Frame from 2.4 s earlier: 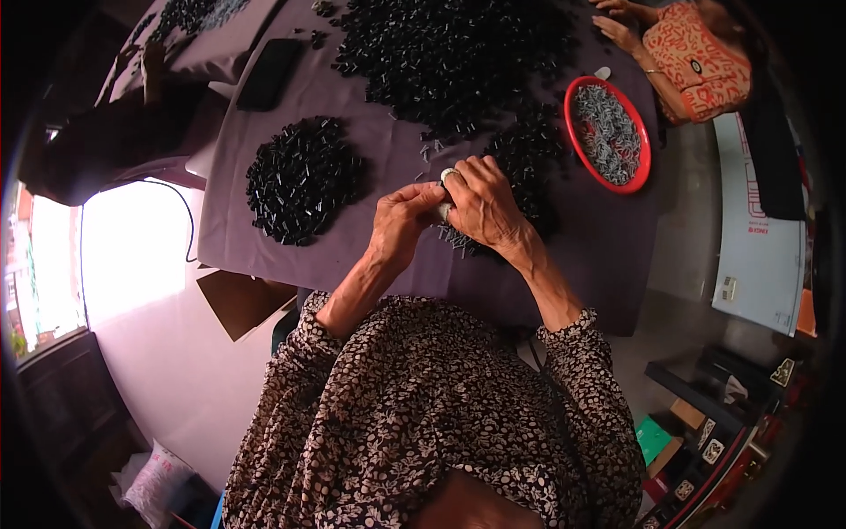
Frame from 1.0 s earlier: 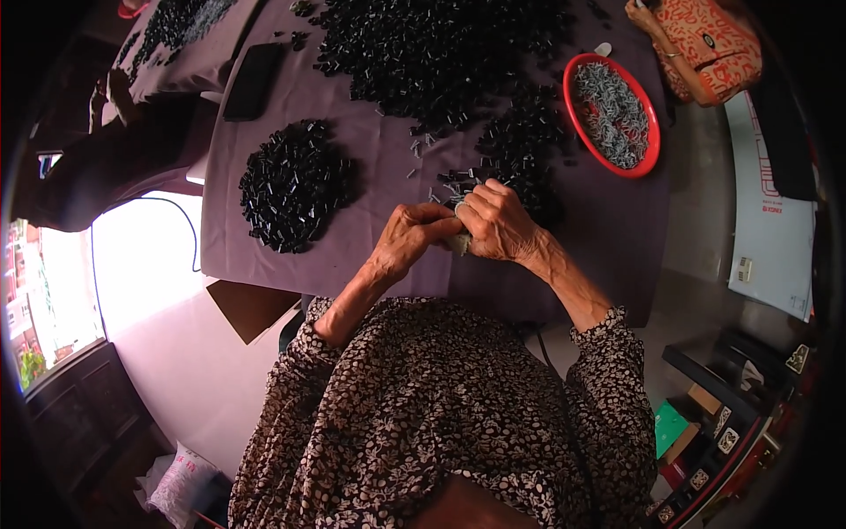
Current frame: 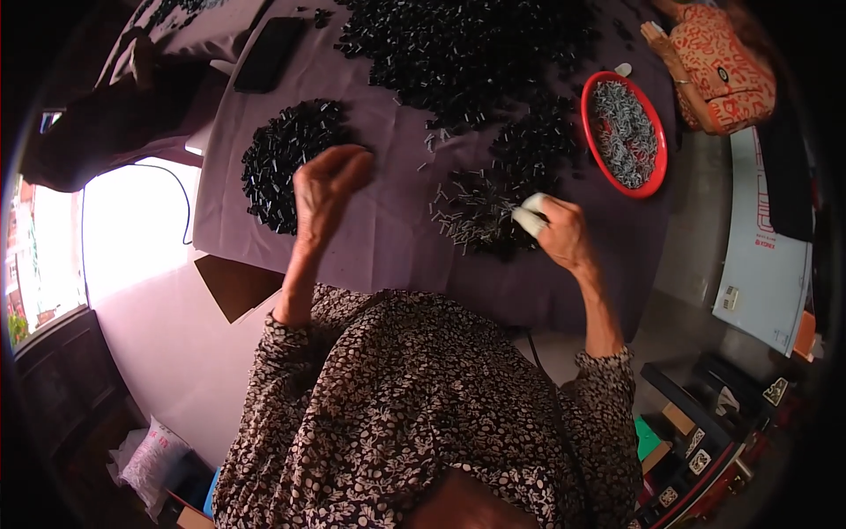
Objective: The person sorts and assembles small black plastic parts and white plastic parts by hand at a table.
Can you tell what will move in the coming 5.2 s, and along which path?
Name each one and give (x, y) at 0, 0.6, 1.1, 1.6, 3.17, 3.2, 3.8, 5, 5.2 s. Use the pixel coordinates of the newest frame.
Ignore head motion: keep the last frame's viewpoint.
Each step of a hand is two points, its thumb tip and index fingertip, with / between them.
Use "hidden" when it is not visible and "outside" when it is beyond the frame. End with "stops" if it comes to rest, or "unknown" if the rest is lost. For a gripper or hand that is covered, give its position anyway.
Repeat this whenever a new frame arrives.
small black plastic sleeve: hidden hidden hidden hidden (438, 180) (438, 180) (419, 172) (455, 216) (452, 218)
left hand: (368, 158)/(369, 154) (300, 154)/(293, 145) (373, 179)/(373, 167) (451, 168)/(452, 132) (432, 199)/(431, 181) (433, 200)/(432, 184) (410, 175)/(417, 168) (447, 225)/(453, 218) (445, 225)/(450, 221)
right hand: (521, 217)/(531, 216) (579, 283)/(583, 280) (577, 282)/(583, 279) (511, 149)/(511, 129) (450, 176)/(449, 166) (448, 182)/(447, 173) (457, 151)/(458, 151) (467, 223)/(454, 197) (477, 205)/(470, 187)

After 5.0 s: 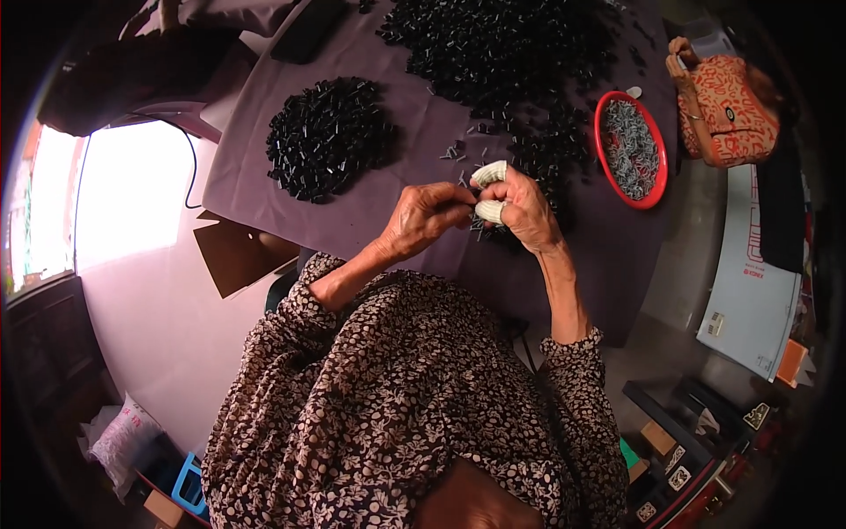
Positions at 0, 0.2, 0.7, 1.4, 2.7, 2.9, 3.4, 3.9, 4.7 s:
small black plastic sleeve: (472, 202) (468, 205) (441, 158) (466, 148) (489, 150) (489, 149) (481, 141) (479, 149) (486, 173)
small grey-white plastic pin: (477, 202) (475, 206) (449, 156) (472, 146) hidden hidden hidden hidden hidden
left hand: (464, 209)/(469, 205) (461, 210)/(466, 208) (434, 160)/(439, 159) (457, 149)/(465, 145) (483, 150)/(489, 153) (483, 151)/(488, 153) (470, 141)/(477, 148) (470, 147)/(477, 152) (473, 174)/(477, 180)
right hand: (485, 207)/(473, 184) (493, 194)/(487, 177) (480, 131)/(485, 125) (488, 157)/(487, 136) (507, 147)/(501, 135) (503, 145)/(500, 137) (495, 147)/(499, 127) (484, 164)/(491, 150) (472, 184)/(488, 182)

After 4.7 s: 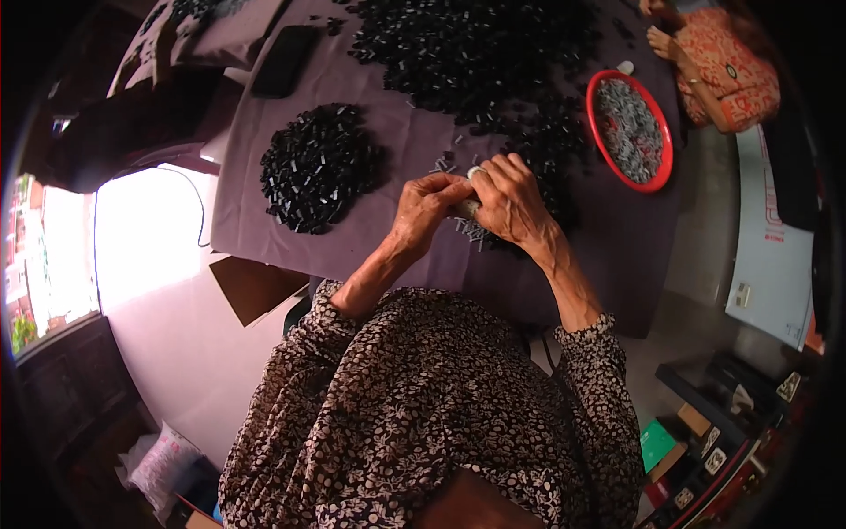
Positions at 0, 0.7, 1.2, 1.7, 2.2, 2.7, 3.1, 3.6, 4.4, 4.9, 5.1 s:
small black plastic sleeve: (480, 181) (489, 200) hidden hidden hidden hidden hidden hidden hidden hidden hidden
small black plastic sleeve: hidden hidden hidden (463, 204) (470, 205) hidden hidden hidden (485, 182) (485, 177) (476, 183)
small grey-white plastic pin: hidden hidden hidden hidden hidden (492, 192) (490, 151) (481, 152) (488, 178) (488, 174) (480, 181)
left hand: (466, 184)/(472, 189) (487, 215)/(487, 212) (316, 159)/(311, 153) (461, 201)/(460, 209) (467, 203)/(468, 209) (447, 152)/(440, 144) (464, 142)/(464, 141) (458, 139)/(462, 144) (476, 172)/(476, 173) (483, 181)/(487, 177) (477, 188)/(479, 183)
right hand: (468, 194)/(483, 189) (482, 216)/(501, 207) (468, 135)/(467, 135) (475, 208)/(477, 198) (485, 210)/(485, 199) (506, 196)/(503, 186) (504, 155)/(500, 144) (493, 155)/(491, 144) (501, 177)/(500, 167) (502, 177)/(500, 168) (493, 177)/(489, 166)

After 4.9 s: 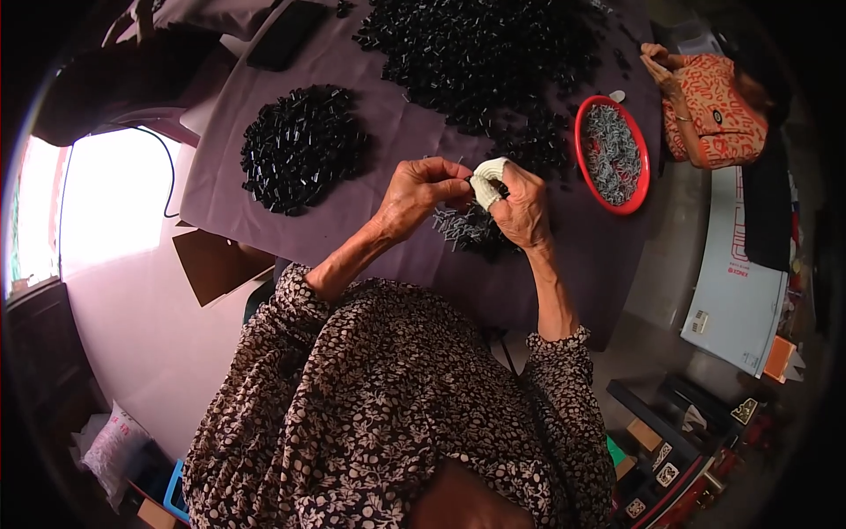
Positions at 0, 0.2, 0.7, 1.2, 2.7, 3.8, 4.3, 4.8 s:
small black plastic sleeve: (468, 180) (458, 184) (432, 158) (469, 158) (474, 149) hidden hidden hidden
small grey-white plastic pin: (472, 177) (462, 183) (437, 154) (473, 157) hidden hidden hidden hidden
left hand: (466, 183)/(469, 179) (457, 189)/(460, 185) (434, 162)/(436, 159) (467, 161)/(470, 156) (466, 152)/(471, 157) (452, 213)/(453, 216) (456, 208)/(456, 214) (463, 230)/(463, 230)
right hand: (484, 182)/(484, 172) (476, 181)/(473, 170) (466, 134)/(466, 126) (486, 165)/(481, 153) (485, 164)/(487, 140) (455, 223)/(464, 218) (441, 220)/(467, 211) (448, 236)/(476, 228)

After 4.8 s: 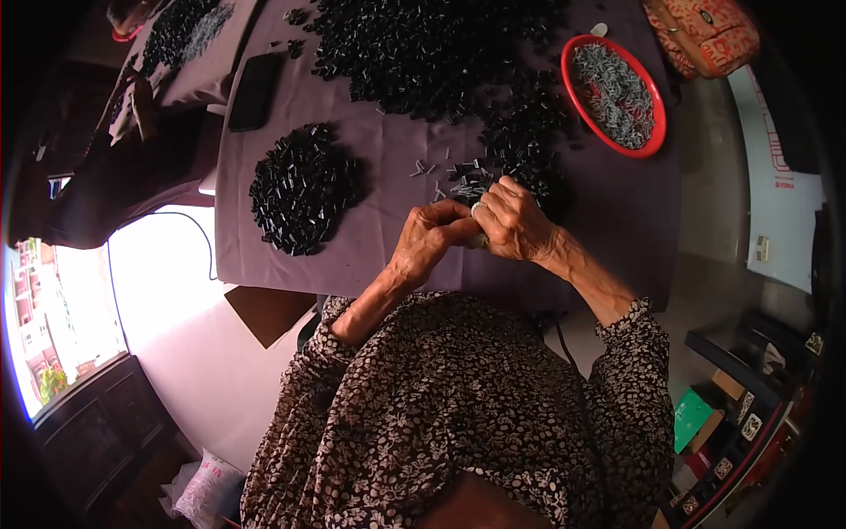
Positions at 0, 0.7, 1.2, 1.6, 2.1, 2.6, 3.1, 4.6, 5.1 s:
small black plastic sleeve: hidden hidden (453, 198) hidden hidden hidden (451, 143) (445, 143) (452, 177)
small grey-white plastic pin: hidden hidden hidden (514, 169) (517, 158) (517, 167) (463, 140) (450, 140) (457, 173)
left hand: (472, 223)/(475, 223) (306, 191)/(297, 185) (451, 199)/(453, 206) (479, 155)/(472, 147) (483, 143)/(480, 130) (483, 142)/(483, 134) (440, 142)/(447, 137) (442, 150)/(445, 137) (446, 187)/(450, 177)
right hand: (464, 232)/(489, 217) (458, 157)/(460, 156) (475, 207)/(469, 195) (523, 178)/(519, 169) (527, 166)/(523, 159) (532, 172)/(524, 163) (489, 134)/(475, 127) (466, 143)/(460, 131) (467, 176)/(466, 158)

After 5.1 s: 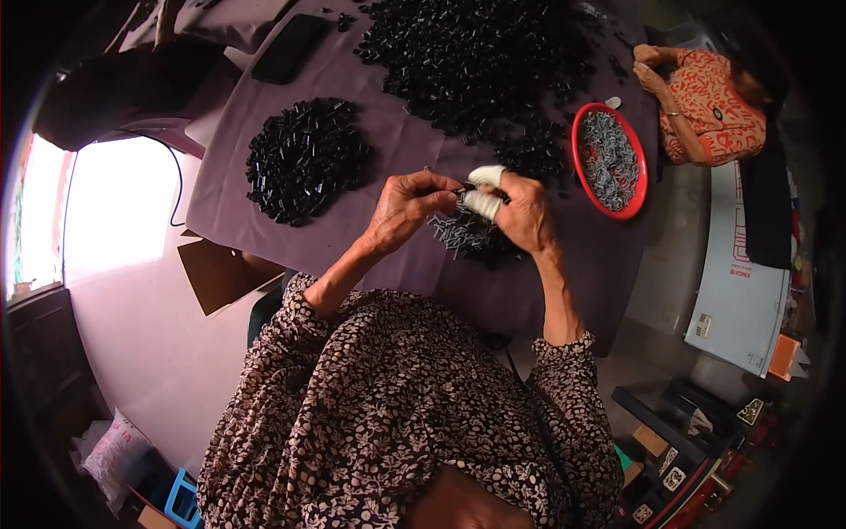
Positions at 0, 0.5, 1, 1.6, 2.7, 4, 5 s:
small black plastic sleeve: (459, 192) (429, 167) (459, 161) (472, 163) (463, 167) (457, 189) (388, 165)
small grey-white plastic pin: (465, 189) (434, 163) (464, 157) (477, 160) hidden hidden hidden
small black plastic cap: hidden hidden (488, 147) (482, 158) (468, 163) hidden hidden
left hand: (451, 198)/(456, 191) (430, 171)/(431, 166) (455, 166)/(458, 160) (466, 171)/(467, 161) (462, 176)/(464, 174) (453, 191)/(456, 195) (385, 174)/(382, 166)
right hand: (474, 194)/(477, 178) (468, 138)/(469, 133) (503, 144)/(491, 139) (493, 159)/(485, 151) (466, 170)/(469, 158) (459, 197)/(471, 195) (473, 167)/(480, 152)

